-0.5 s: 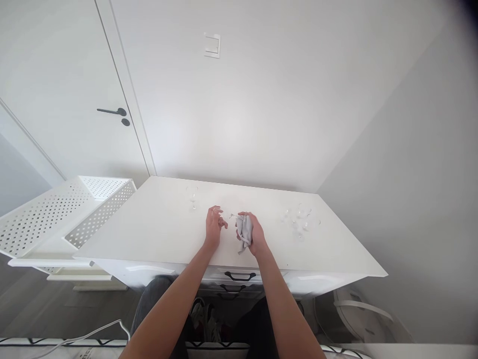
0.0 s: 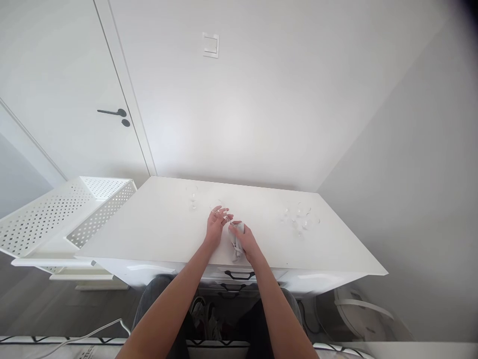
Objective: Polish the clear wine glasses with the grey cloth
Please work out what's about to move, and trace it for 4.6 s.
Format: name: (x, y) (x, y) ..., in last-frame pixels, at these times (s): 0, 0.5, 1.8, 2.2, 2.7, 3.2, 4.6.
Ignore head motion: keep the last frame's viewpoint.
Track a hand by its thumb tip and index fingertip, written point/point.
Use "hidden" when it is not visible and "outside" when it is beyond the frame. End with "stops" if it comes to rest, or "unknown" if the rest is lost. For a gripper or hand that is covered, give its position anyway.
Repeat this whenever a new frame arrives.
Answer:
grey cloth: (238, 239) (238, 242) (282, 243) (283, 241) (275, 244) (240, 230) (251, 214)
clear wine glass: (225, 216) (228, 213) (291, 219) stops
left hand: (222, 212)/(222, 208) (234, 219)/(227, 206) (227, 214)/(232, 218) (220, 213)/(225, 220) (236, 221)/(237, 226) (233, 218)/(234, 223) (190, 206)/(191, 204)
right hand: (232, 227)/(234, 227) (239, 245)/(231, 233) (282, 246)/(283, 234) (282, 244)/(283, 233) (277, 233)/(273, 229) (248, 217)/(248, 221) (260, 216)/(255, 215)

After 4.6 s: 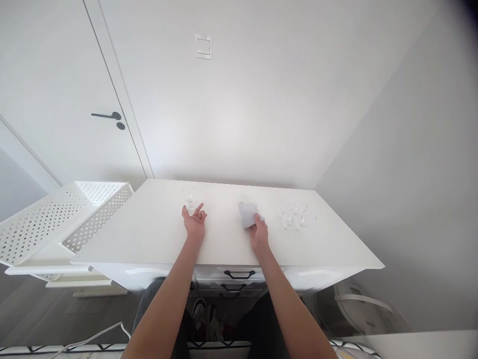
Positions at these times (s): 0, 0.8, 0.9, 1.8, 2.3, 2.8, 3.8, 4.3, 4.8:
grey cloth: (248, 213) (243, 218) (243, 216) (238, 223) (238, 223) (238, 223) (240, 222) stops
clear wine glass: (190, 201) (221, 214) (225, 215) (226, 218) (227, 218) (228, 217) stops
left hand: (186, 207)/(188, 205) (228, 220)/(224, 211) (231, 222)/(227, 212) (228, 219)/(230, 215) (228, 220)/(229, 215) (231, 221)/(231, 213) (229, 220)/(229, 214) (231, 222)/(232, 215) (233, 222)/(233, 216)
right hand: (257, 215)/(252, 214) (243, 220)/(243, 213) (241, 221)/(243, 210) (234, 232)/(236, 212) (235, 229)/(238, 212) (237, 230)/(240, 213) (241, 234)/(241, 213) stops

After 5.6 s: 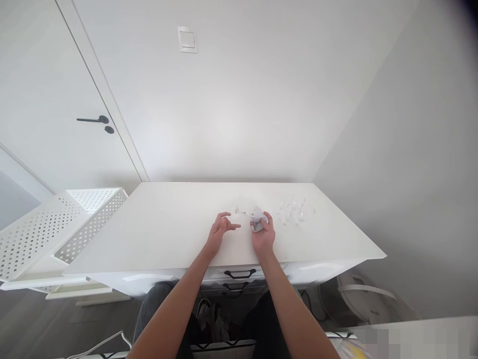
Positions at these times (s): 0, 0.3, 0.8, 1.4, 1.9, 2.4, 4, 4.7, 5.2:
grey cloth: (257, 219) (255, 218) (267, 214) (248, 230) (245, 230) (246, 236) (243, 223) stops
clear wine glass: (245, 213) (245, 221) (230, 213) (240, 221) (238, 222) (237, 219) (236, 218) (238, 221) (239, 223)
left hand: (224, 220)/(232, 227) (231, 224)/(238, 227) (231, 223)/(233, 223) (236, 227)/(238, 227) (235, 228)/(239, 228) (230, 225)/(236, 229) (232, 226)/(238, 227) (234, 228)/(238, 232) (234, 230)/(240, 231)
right hand: (260, 218)/(263, 214) (257, 219)/(256, 216) (265, 214)/(273, 209) (249, 223)/(248, 211) (249, 230)/(249, 211) (250, 218)/(244, 208) (248, 217)/(253, 219) (250, 220)/(259, 219) (254, 223)/(246, 223)

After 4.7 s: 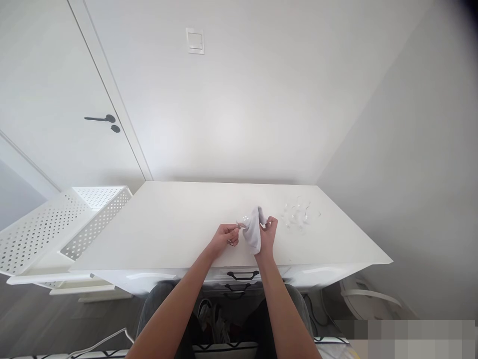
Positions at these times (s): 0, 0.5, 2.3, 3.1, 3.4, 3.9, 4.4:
grey cloth: (253, 229) (251, 226) hidden (237, 217) (228, 232) (229, 240) (222, 238)
clear wine glass: (243, 222) (244, 224) (239, 223) hidden hidden (226, 228) (220, 229)
left hand: (239, 229)/(243, 233) (239, 230)/(245, 232) (238, 233)/(231, 237) (233, 226)/(232, 225) (216, 212)/(227, 215) (230, 219)/(232, 220) (220, 215)/(223, 219)
right hand: (255, 221)/(264, 221) (259, 224)/(251, 224) unknown

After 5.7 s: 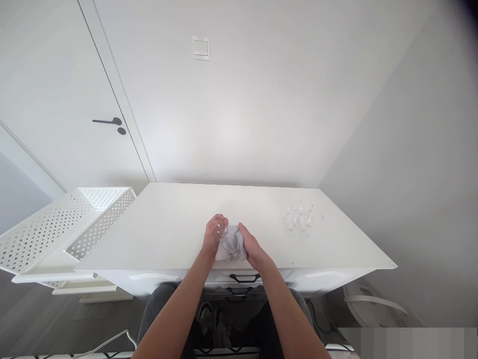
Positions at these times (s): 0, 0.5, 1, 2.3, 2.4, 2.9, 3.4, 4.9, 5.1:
grey cloth: (233, 243) (220, 241) (220, 244) (223, 247) (225, 246) (238, 241) (257, 231) (235, 242) (254, 234)
clear wine glass: (220, 232) (217, 229) (217, 230) (214, 230) (213, 230) (221, 231) (240, 229) (228, 231) (235, 232)
left hand: (218, 220)/(222, 221) (217, 218)/(219, 220) (215, 218)/(218, 220) (208, 216)/(214, 219) (208, 216)/(214, 219) (209, 215)/(215, 218) (242, 230)/(236, 226) (228, 222)/(230, 229) (229, 221)/(229, 228)
right hand: (237, 224)/(229, 235) (221, 249)/(217, 246) (217, 247)/(219, 250) (216, 239)/(216, 244) (217, 238)/(217, 243) (242, 228)/(237, 229) (261, 218)/(256, 226) (238, 239)/(235, 239) (247, 229)/(246, 233)

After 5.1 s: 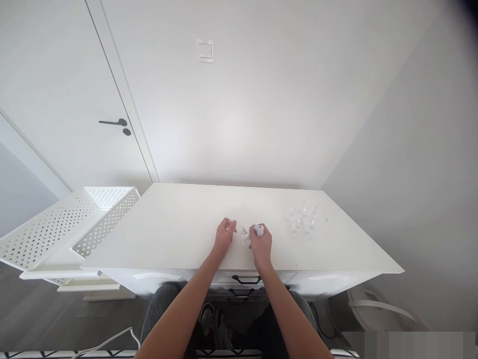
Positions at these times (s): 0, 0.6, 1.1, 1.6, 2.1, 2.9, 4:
grey cloth: (257, 233) (247, 239) (238, 241) (235, 241) (232, 255) (277, 250) (304, 255)
clear wine glass: (238, 231) (233, 234) (230, 230) (225, 228) (223, 229) (231, 219) (277, 212)
left hand: (232, 221)/(231, 227) (226, 219)/(232, 229) (223, 216)/(230, 225) (218, 216)/(226, 225) (219, 215)/(228, 223) (239, 224)/(233, 217) (278, 224)/(277, 220)
right hand: (250, 228)/(249, 233) (241, 235)/(241, 236) (238, 238)/(237, 239) (231, 241)/(229, 241) (231, 234)/(227, 244) (276, 252)/(273, 246) (303, 250)/(301, 253)

